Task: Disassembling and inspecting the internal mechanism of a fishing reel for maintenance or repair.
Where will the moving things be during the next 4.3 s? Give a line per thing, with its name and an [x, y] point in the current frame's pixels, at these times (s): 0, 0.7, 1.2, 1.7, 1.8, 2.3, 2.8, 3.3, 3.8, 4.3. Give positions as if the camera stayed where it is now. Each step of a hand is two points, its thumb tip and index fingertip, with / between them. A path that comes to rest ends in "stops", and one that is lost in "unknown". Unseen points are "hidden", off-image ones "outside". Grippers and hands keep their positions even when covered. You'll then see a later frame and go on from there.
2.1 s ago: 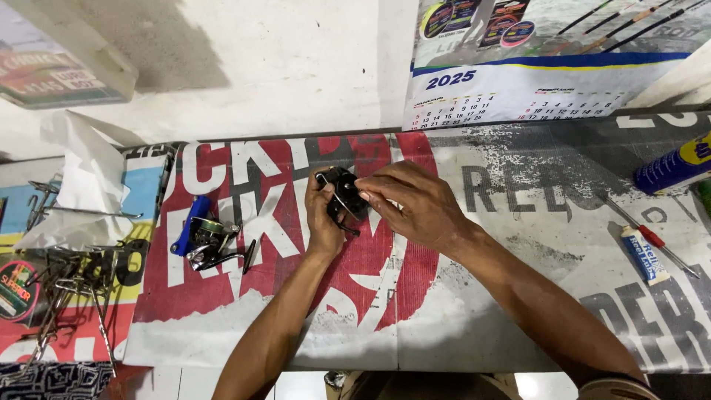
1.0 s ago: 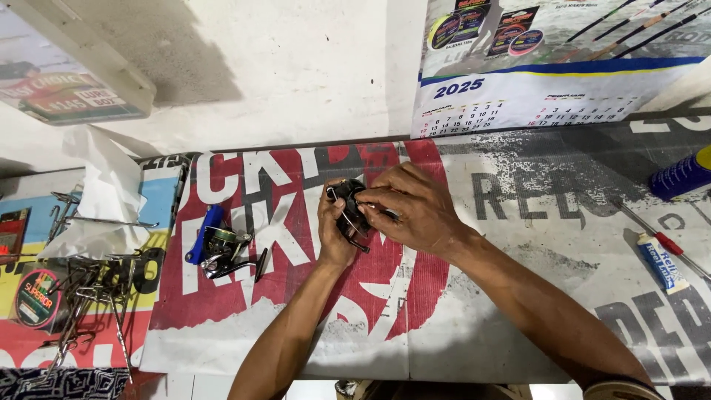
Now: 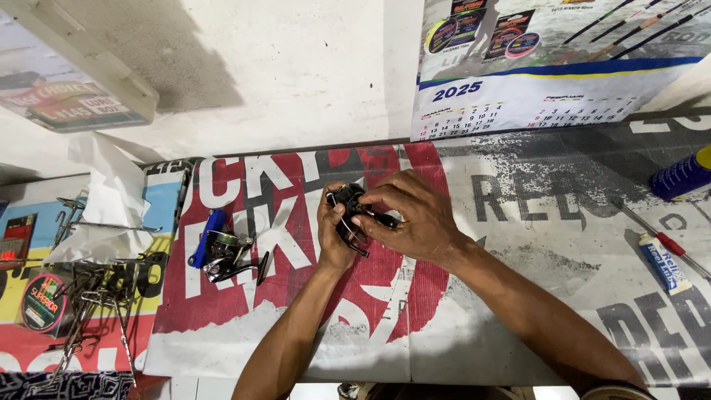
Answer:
right hand: [362, 217]/[360, 203] [364, 218]/[363, 204] [370, 214]/[360, 205] [369, 213]/[359, 198] [368, 217]/[357, 206] [367, 212]/[359, 201] [367, 214]/[361, 198] [364, 209]/[360, 195] [366, 212]/[366, 202] [371, 211]/[377, 214]

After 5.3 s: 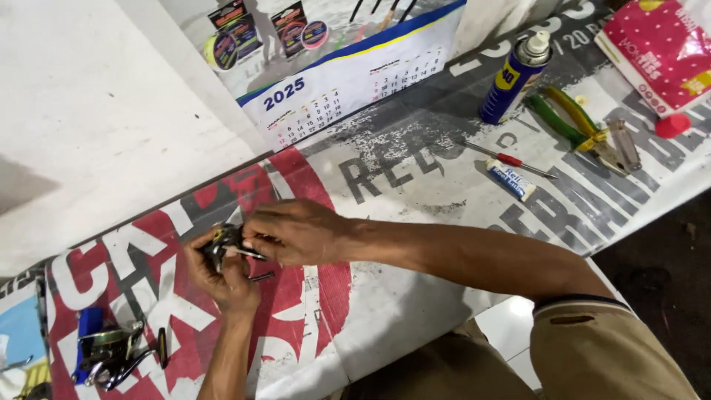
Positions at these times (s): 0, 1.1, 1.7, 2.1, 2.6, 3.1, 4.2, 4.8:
black spinning fishing reel body: [226, 243] [199, 256] [187, 258] [195, 253] [156, 255] [154, 260] [170, 257] [191, 255]
left hand: [228, 244]/[215, 232] [162, 252]/[188, 256] [190, 263]/[177, 244] [199, 253]/[191, 237] [117, 256]/[155, 249] [128, 270]/[161, 245] [140, 270]/[174, 243] [156, 263]/[187, 249]
right hand: [250, 243]/[253, 239] [222, 249]/[204, 235] [203, 261]/[202, 249] [215, 252]/[210, 247] [243, 206]/[230, 181] [331, 169]/[312, 163] [307, 241]/[299, 235] [296, 235]/[291, 240]

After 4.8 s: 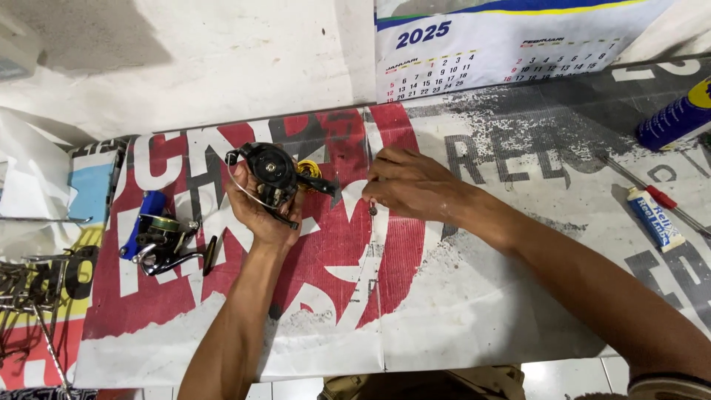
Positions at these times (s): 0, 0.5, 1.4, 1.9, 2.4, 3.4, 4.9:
black spinning fishing reel body: [272, 174] [245, 171] [309, 187] [317, 182] [321, 179] [326, 180] [333, 182]
left hand: [238, 170]/[270, 167] [216, 172]/[254, 164] [292, 180]/[301, 161] [309, 177]/[315, 168] [311, 173]/[315, 166] [321, 173]/[323, 166] [323, 174]/[330, 173]
right hand: [377, 196]/[369, 199] [398, 172]/[390, 167] [329, 192]/[313, 178] [332, 180]/[324, 173] [335, 184]/[337, 172] [342, 185]/[346, 169] [344, 191]/[358, 184]

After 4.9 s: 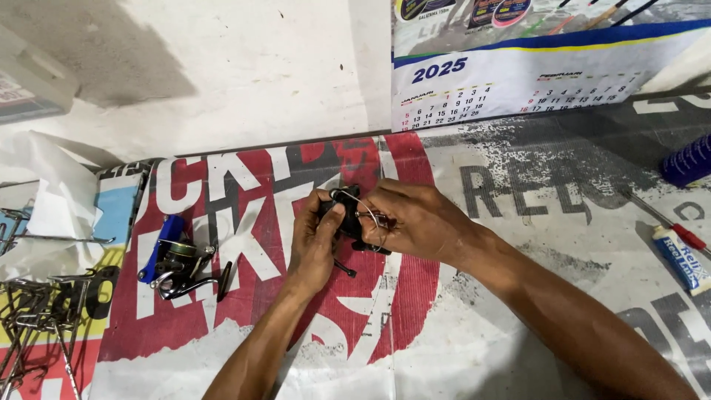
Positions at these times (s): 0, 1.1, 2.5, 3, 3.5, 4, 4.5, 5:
black spinning fishing reel body: [349, 216] [291, 201] [322, 210] [332, 210] [331, 211] [336, 212] stops
left hand: [339, 206]/[346, 204] [265, 195]/[303, 189] [308, 203]/[310, 196] [321, 204]/[322, 197] [320, 204]/[324, 195] [326, 206]/[331, 200] stops
right hand: [359, 227]/[374, 220] [419, 173]/[406, 155] [372, 216]/[356, 206] [365, 215]/[344, 203] [362, 211]/[345, 191] [366, 214]/[347, 197] [365, 215]/[346, 213] [357, 219]/[337, 206]

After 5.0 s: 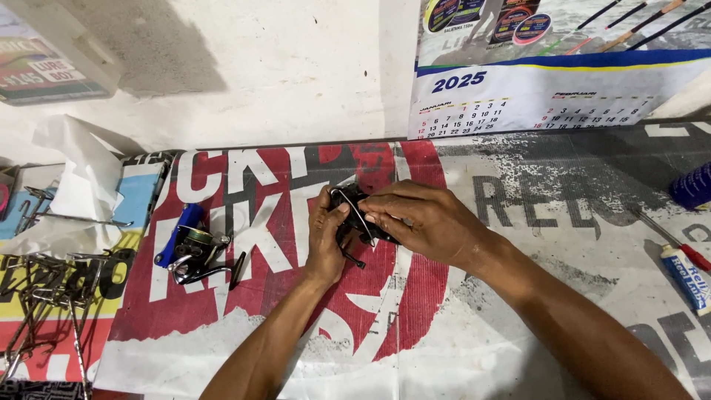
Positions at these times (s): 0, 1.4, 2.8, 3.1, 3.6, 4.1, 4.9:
black spinning fishing reel body: [353, 213] [342, 207] [342, 212] [344, 214] [346, 210] [341, 206] [348, 213]
crumpled stained tissue: hidden hidden [363, 216] [361, 219] [364, 203] [372, 191] [367, 197]
left hand: [345, 205]/[347, 195] [329, 198]/[337, 190] [333, 210]/[340, 192] [336, 212]/[339, 200] [335, 209]/[336, 192] [327, 201]/[330, 186] [336, 205]/[341, 188]
right hand: [375, 216]/[357, 203] [393, 204]/[376, 179] [384, 222]/[361, 211] [375, 225]/[358, 214] [386, 210]/[370, 195] [389, 197]/[379, 188] [397, 205]/[375, 187]

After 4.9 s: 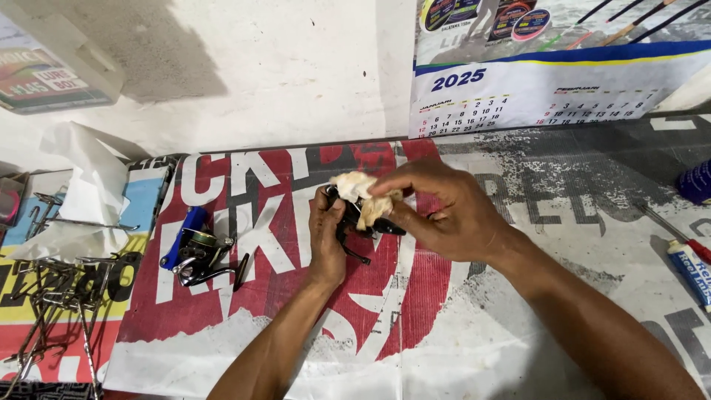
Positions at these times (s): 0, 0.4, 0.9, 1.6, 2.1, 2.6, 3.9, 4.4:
black spinning fishing reel body: [348, 212] [320, 209] [326, 214] [285, 200] [328, 210] [347, 218] [321, 216] [316, 215]
crumpled stained tissue: [364, 197] [395, 216] [344, 238] [313, 223] [333, 233] hidden [340, 241] [343, 228]
left hand: [336, 205]/[340, 188] [300, 199]/[327, 182] [306, 209]/[337, 203] [262, 206]/[295, 185] [307, 205]/[327, 190] [333, 212]/[347, 194] [302, 208]/[332, 196] [289, 214]/[332, 190]
right hand: [394, 204]/[372, 187] [414, 213]/[394, 209] [367, 236]/[364, 226] [376, 208]/[367, 188] [377, 206]/[373, 191] [364, 213]/[352, 206] [358, 256]/[341, 236] [342, 260]/[337, 251]

